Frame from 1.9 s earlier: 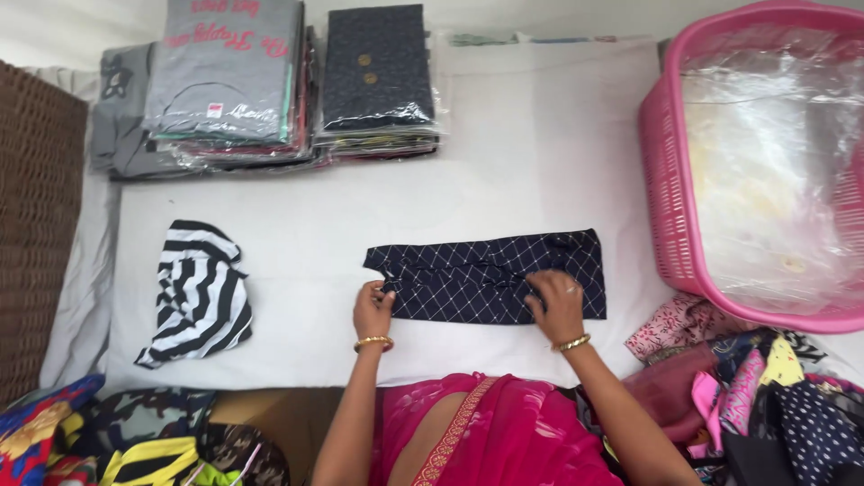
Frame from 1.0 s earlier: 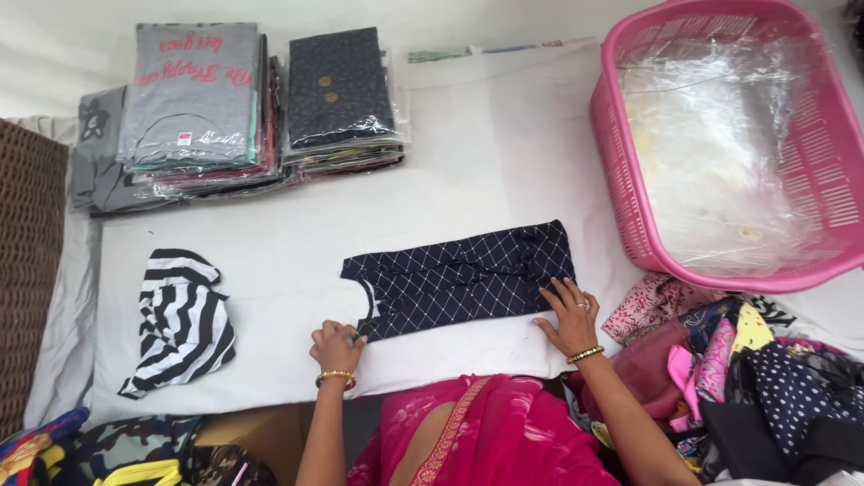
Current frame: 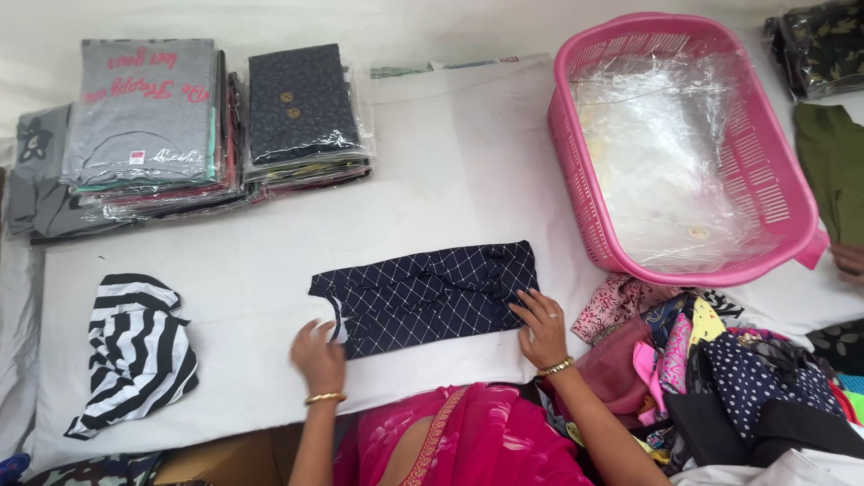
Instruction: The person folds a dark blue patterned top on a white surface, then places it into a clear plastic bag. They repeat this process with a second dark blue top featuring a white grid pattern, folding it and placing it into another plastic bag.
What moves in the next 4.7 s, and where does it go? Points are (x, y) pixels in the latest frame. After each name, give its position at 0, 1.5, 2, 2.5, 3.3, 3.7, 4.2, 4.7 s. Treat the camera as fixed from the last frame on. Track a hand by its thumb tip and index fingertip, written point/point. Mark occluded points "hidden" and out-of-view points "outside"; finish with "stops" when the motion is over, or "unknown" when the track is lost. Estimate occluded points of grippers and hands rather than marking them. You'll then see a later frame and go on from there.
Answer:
navy top with white grid pattern: (425, 297) (382, 299) (388, 301) (381, 303) (375, 304) (336, 235) (394, 296) (396, 294)
left hand: (339, 347)/(336, 325) (404, 312)/(388, 300) (398, 322)/(394, 315) (351, 335)/(336, 329) (352, 330)/(340, 323) (310, 281)/(314, 247) (372, 377)/(390, 350) (345, 279)/(339, 271)
right hand: (523, 327)/(511, 306) (387, 263)/(380, 251) (380, 273)/(376, 261) (340, 277)/(332, 270) (356, 264)/(341, 259) (403, 230)/(392, 223) (470, 337)/(452, 329) (422, 252)/(428, 241)

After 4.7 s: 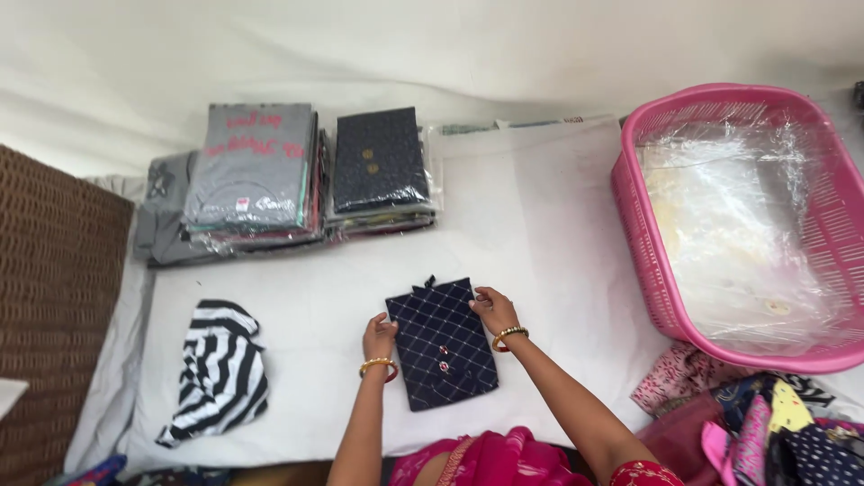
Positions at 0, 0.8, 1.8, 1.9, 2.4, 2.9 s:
navy top with white grid pattern: (440, 343) (438, 334) (435, 333) (432, 332) (429, 328) (433, 336)
left hand: (392, 323)/(386, 314) (409, 307)/(392, 296) (407, 319)/(383, 299) (406, 337)/(383, 316) (417, 324)/(413, 300) (436, 305)/(433, 277)
right hand: (469, 303)/(475, 293) (463, 291)/(464, 303) (473, 320)/(479, 311) (476, 332)/(481, 322) (450, 320)/(454, 292) (436, 311)/(443, 281)

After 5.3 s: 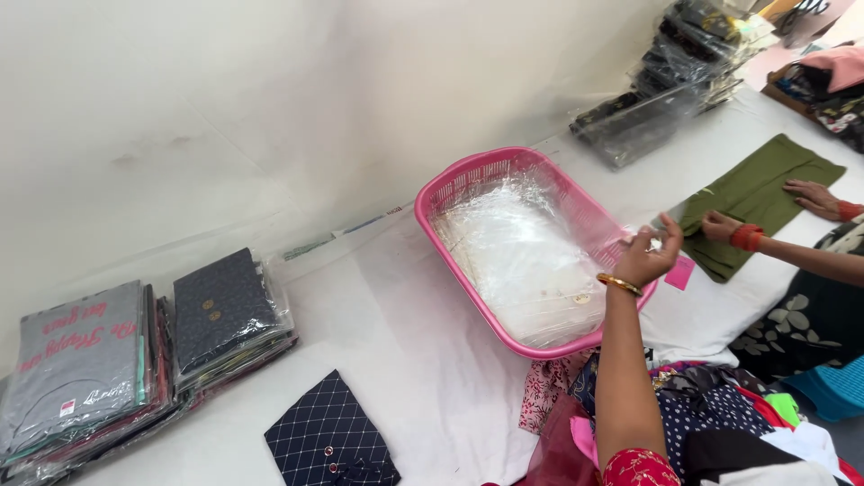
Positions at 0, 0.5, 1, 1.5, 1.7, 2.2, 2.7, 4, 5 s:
navy top with white grid pattern: (331, 439) (331, 439) outside (291, 482) (284, 479) outside outside (454, 455) (392, 464)
clear plastic bag: (614, 250) (457, 292) (382, 389) (382, 389) (382, 389) (382, 389) (382, 389) (335, 388) (320, 394)
right hand: (640, 226)/(660, 214) (438, 377)/(439, 345) (293, 467)/(302, 408) (322, 469)/(342, 427) (323, 476)/(331, 457) (326, 471)/(343, 463) (317, 484)/(318, 470) (473, 479)/(487, 472) outside/(430, 483)

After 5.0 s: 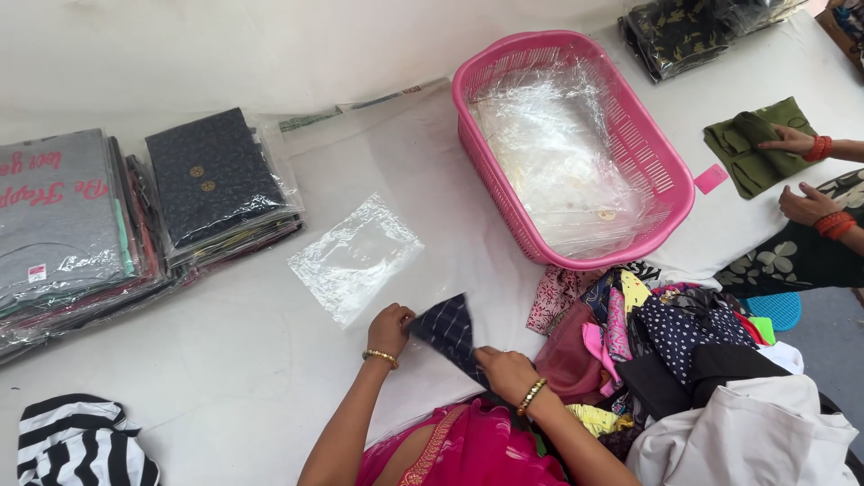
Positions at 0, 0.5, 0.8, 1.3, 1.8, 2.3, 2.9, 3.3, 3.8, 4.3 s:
navy top with white grid pattern: (454, 337) (451, 350) (446, 328) (449, 317) (445, 314) (444, 289) (452, 310) (444, 297) (431, 272) (438, 270)
clear plastic bag: (371, 270) (394, 277) (411, 277) (406, 281) (423, 288) (449, 294) (458, 308) (447, 292) (445, 279) (450, 282)
left hand: (412, 318)/(411, 319) (437, 323)/(436, 321) (459, 342)/(463, 338) (443, 320)/(449, 309) (456, 345)/(471, 338) (479, 367)/(493, 343) (434, 393)/(432, 387) (450, 413)/(466, 396) (449, 406)/(466, 388) (428, 340)/(409, 336)
right hand: (488, 366)/(481, 357) (472, 374)/(464, 362) (469, 366)/(464, 357) (468, 355)/(461, 338) (471, 354)/(462, 338) (458, 330)/(465, 291) (459, 379)/(454, 354) (459, 353)/(441, 334) (452, 329)/(439, 307) (515, 294)/(526, 276)

